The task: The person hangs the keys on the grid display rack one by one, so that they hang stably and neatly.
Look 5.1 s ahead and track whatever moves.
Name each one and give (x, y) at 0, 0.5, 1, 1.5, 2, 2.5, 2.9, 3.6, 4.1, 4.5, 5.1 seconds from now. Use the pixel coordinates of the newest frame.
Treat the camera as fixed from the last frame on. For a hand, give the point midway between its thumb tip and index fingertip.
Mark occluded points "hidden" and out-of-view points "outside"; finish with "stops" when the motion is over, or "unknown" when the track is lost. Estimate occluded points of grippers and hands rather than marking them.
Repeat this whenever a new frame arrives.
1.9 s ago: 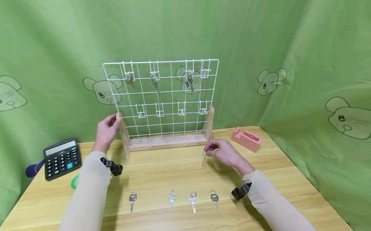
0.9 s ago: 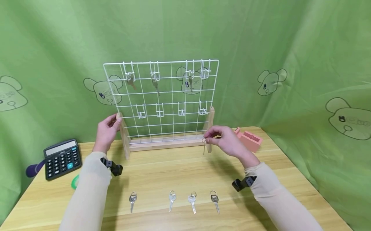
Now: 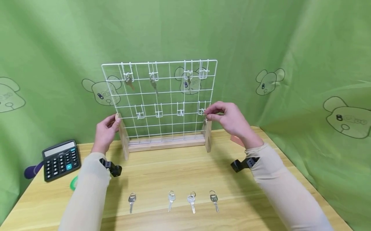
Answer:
silver key on a ring: (206, 122) (209, 106) (212, 87) (211, 81) (208, 79) (203, 79) stops
right hand: (215, 115) (218, 98) (223, 79) (221, 73) (219, 72) (221, 77) (217, 97) (198, 132) (184, 148) (170, 161) (152, 181)

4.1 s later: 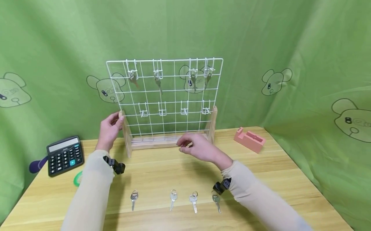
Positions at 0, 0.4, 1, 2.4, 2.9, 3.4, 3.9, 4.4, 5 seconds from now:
silver key on a ring: (134, 200) (134, 200) (134, 200) (135, 200) (135, 199) (137, 191) (138, 182) (140, 175) (142, 160)
right hand: (187, 147) (173, 160) (154, 179) (148, 190) (148, 189) (146, 180) (146, 173) (146, 166) (149, 153)

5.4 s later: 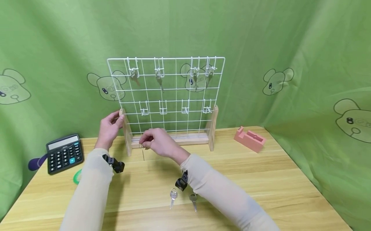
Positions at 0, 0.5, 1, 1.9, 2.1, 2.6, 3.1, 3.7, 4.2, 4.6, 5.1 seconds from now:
silver key on a ring: (143, 153) (143, 136) (143, 125) (144, 118) stops
right hand: (152, 144) (152, 128) (152, 119) (154, 116) (157, 121) (167, 134) (175, 152) (180, 171) (183, 184) (184, 188) (185, 187)

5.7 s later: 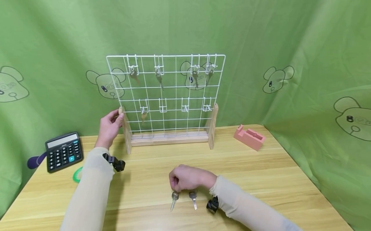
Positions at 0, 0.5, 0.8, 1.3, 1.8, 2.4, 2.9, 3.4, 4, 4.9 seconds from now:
silver key on a ring: (174, 198) (172, 189) (171, 178) (169, 165) (169, 159) (170, 147) (168, 139) (164, 128) (164, 122) (164, 117)
right hand: (185, 187) (181, 179) (180, 172) (179, 159) (178, 150) (179, 141) (178, 132) (175, 121) (174, 115) (174, 112)

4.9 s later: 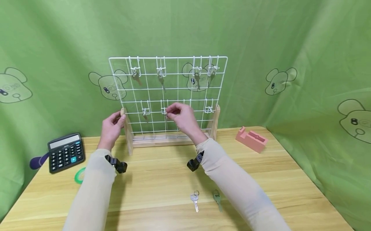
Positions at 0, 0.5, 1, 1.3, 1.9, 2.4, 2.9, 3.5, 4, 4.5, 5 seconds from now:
silver key on a ring: (195, 200) (195, 200) (195, 200) (195, 200) (195, 200) (195, 200) (195, 200) (195, 199) (197, 190) (197, 177) (194, 166)
right hand: (176, 114) (178, 117) (186, 133) (191, 145) (199, 165) (204, 183) (206, 190) (205, 189) (205, 181) (206, 169) (204, 158)

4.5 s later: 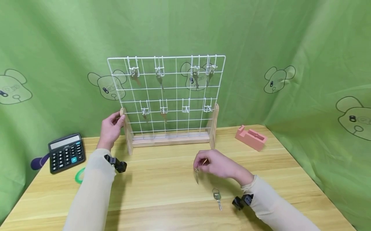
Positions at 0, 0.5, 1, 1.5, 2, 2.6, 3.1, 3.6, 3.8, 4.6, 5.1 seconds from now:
silver key on a ring: (196, 176) (194, 164) (191, 153) (191, 147) (190, 142) (188, 134) (188, 125) (189, 119) (189, 118) stops
right hand: (206, 168) (203, 157) (201, 146) (200, 140) (200, 135) (198, 127) (198, 118) (199, 114) (199, 112) (201, 115) (206, 130)

